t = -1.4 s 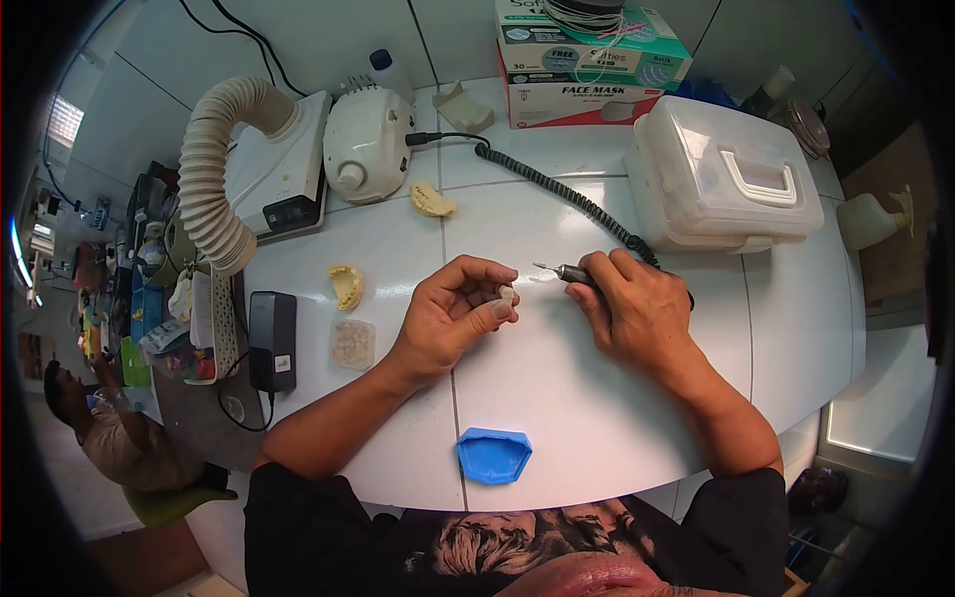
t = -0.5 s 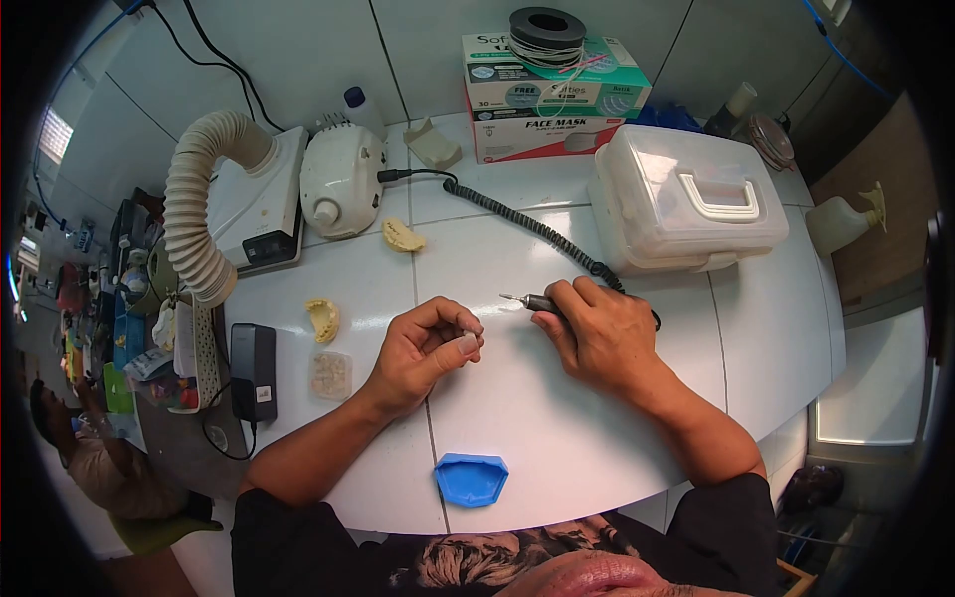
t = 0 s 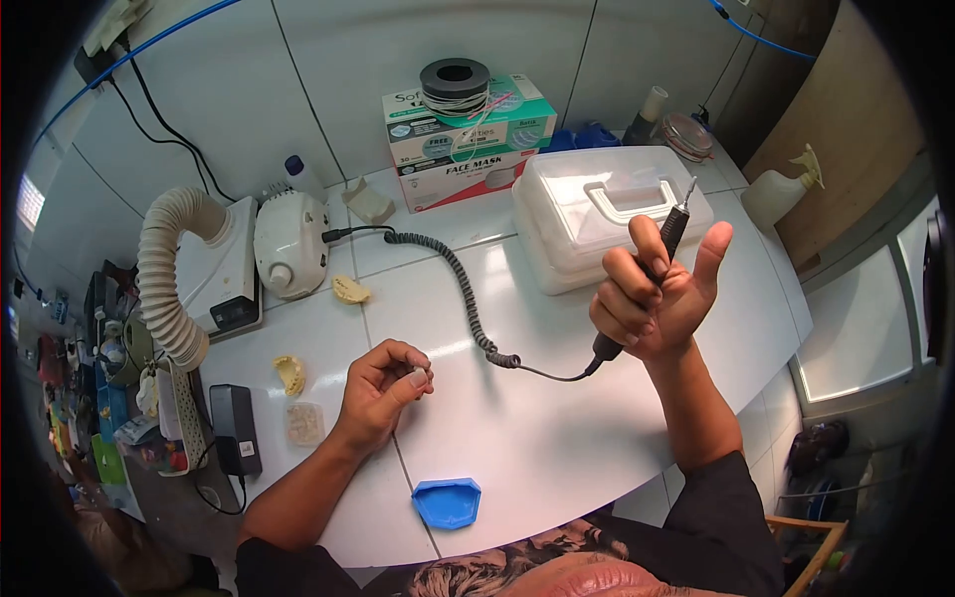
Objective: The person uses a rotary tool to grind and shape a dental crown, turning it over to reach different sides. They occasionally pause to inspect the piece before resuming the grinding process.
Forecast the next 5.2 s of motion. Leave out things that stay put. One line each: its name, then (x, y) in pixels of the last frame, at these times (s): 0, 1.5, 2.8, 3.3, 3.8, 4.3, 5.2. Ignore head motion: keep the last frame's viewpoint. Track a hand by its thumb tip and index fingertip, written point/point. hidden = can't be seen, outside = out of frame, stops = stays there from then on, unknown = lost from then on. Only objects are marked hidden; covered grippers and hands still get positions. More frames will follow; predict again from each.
small off-white dental crown: (422, 372) (424, 374) (417, 356) (430, 363) (428, 363) (435, 359) (415, 342)
black rotary tool handpiece with coiled cord: (651, 272) hidden (548, 365) (486, 357) (489, 358) (730, 298) (492, 389)
left hand: (422, 382)/(421, 366) (423, 380)/(420, 368) (419, 365)/(417, 346) (431, 380)/(427, 355) (434, 380)/(427, 352) (441, 374)/(437, 351) (420, 354)/(418, 331)

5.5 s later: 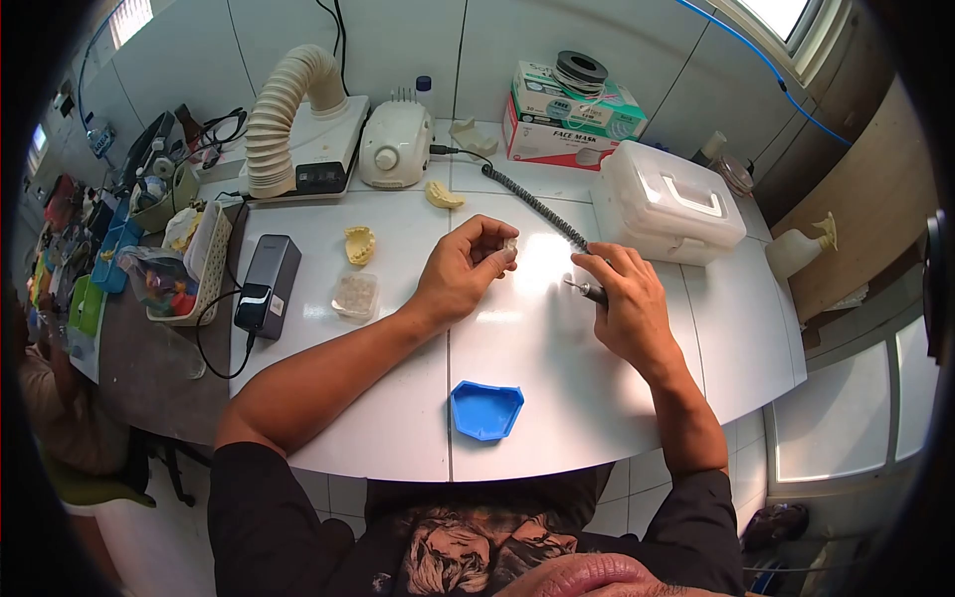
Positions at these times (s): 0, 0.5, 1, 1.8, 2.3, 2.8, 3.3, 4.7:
small off-white dental crown: (510, 245) (512, 248) (515, 250) (527, 272) (528, 279) stops
black rotary tool handpiece with coiled cord: (598, 294) (614, 284) (606, 290) (587, 301) (567, 296) (563, 295) stops
left hand: (513, 254)/(515, 239) (516, 258)/(517, 241) (518, 260)/(520, 243) (528, 289)/(531, 266) (529, 296)/(530, 275) (527, 294)/(526, 274) (525, 290)/(524, 272) (526, 295)/(523, 279)
right hand: (607, 293)/(581, 261) (625, 292)/(609, 275) (617, 294)/(598, 276) (554, 306)/(586, 303) (571, 294)/(579, 306) (562, 291)/(580, 307) stops

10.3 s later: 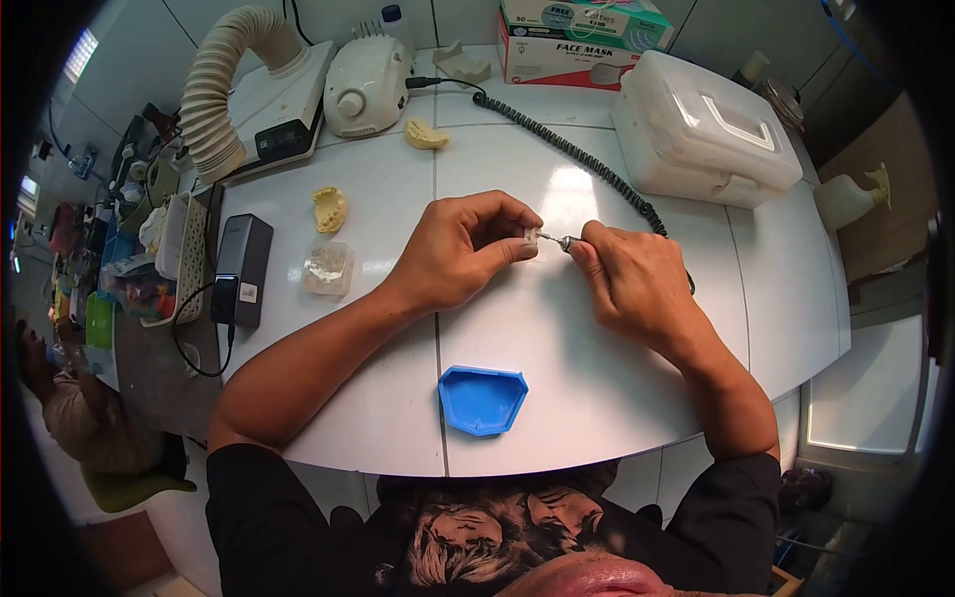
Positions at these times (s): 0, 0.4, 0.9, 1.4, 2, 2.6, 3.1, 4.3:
left hand: (526, 249)/(535, 229) (528, 251)/(535, 230) (528, 254)/(535, 230) (526, 252)/(533, 231) (527, 251)/(534, 230) (526, 251)/(535, 232) (526, 252)/(535, 232) (498, 206)/(515, 193)

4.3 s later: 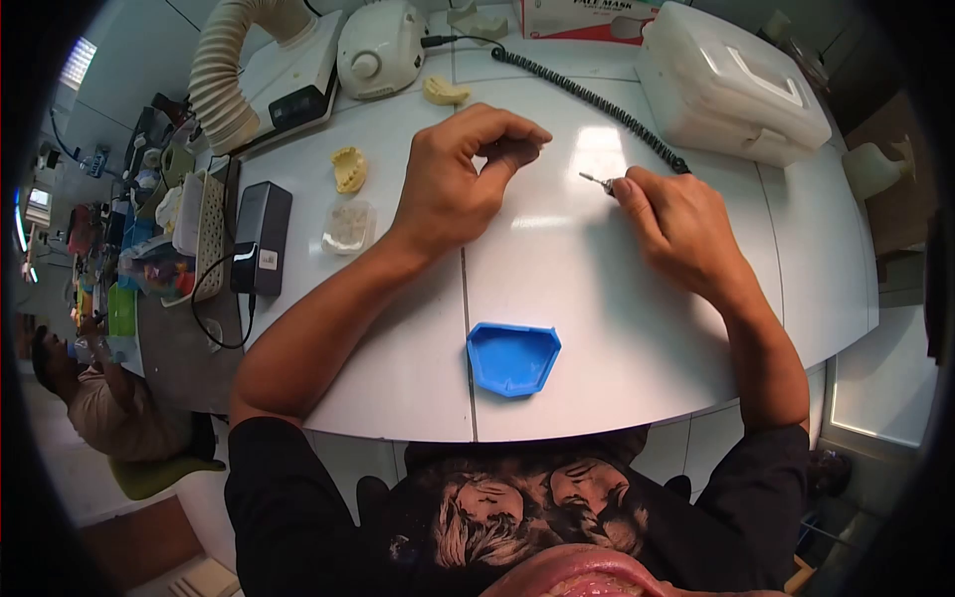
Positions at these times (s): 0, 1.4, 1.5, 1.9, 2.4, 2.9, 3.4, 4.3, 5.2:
small off-white dental crown: hidden (541, 173) (543, 176) (550, 182) (556, 197) (555, 202) (557, 198) (546, 182) (551, 189)
black rotary tool handpiece with coiled cord: hidden (610, 194) (609, 197) (608, 200) (607, 203) (606, 210) (608, 210) (663, 207) (657, 211)
left hand: (524, 154)/(541, 141) (538, 173)/(554, 174) (543, 179)/(556, 179) (555, 195)/(563, 170) (559, 213)/(561, 187) (556, 220)/(548, 194) (557, 219)/(553, 189) (553, 202)/(542, 173) (553, 209)/(545, 178)
right hand: (619, 184)/(635, 210) (613, 192)/(635, 212) (610, 194)/(633, 214) (608, 198)/(631, 214) (605, 200)/(630, 220) (603, 205)/(630, 227) (603, 205)/(633, 228) (679, 194)/(644, 167) (666, 200)/(638, 181)

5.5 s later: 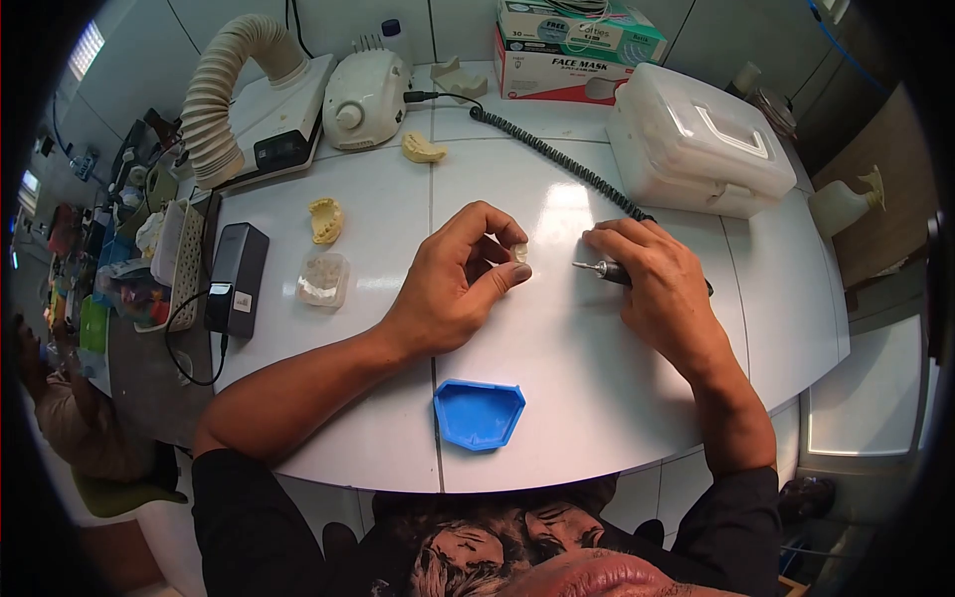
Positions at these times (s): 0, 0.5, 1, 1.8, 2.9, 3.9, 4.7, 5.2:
black rotary tool handpiece with coiled cord: (616, 272) (616, 269) (583, 278) (574, 269) stops
left hand: (520, 272)/(516, 243) (524, 279)/(521, 250) (530, 284)/(526, 257) stops
right hand: (628, 263)/(604, 244) (604, 262)/(607, 249) (571, 285)/(600, 285) (570, 273)/(597, 282) stops

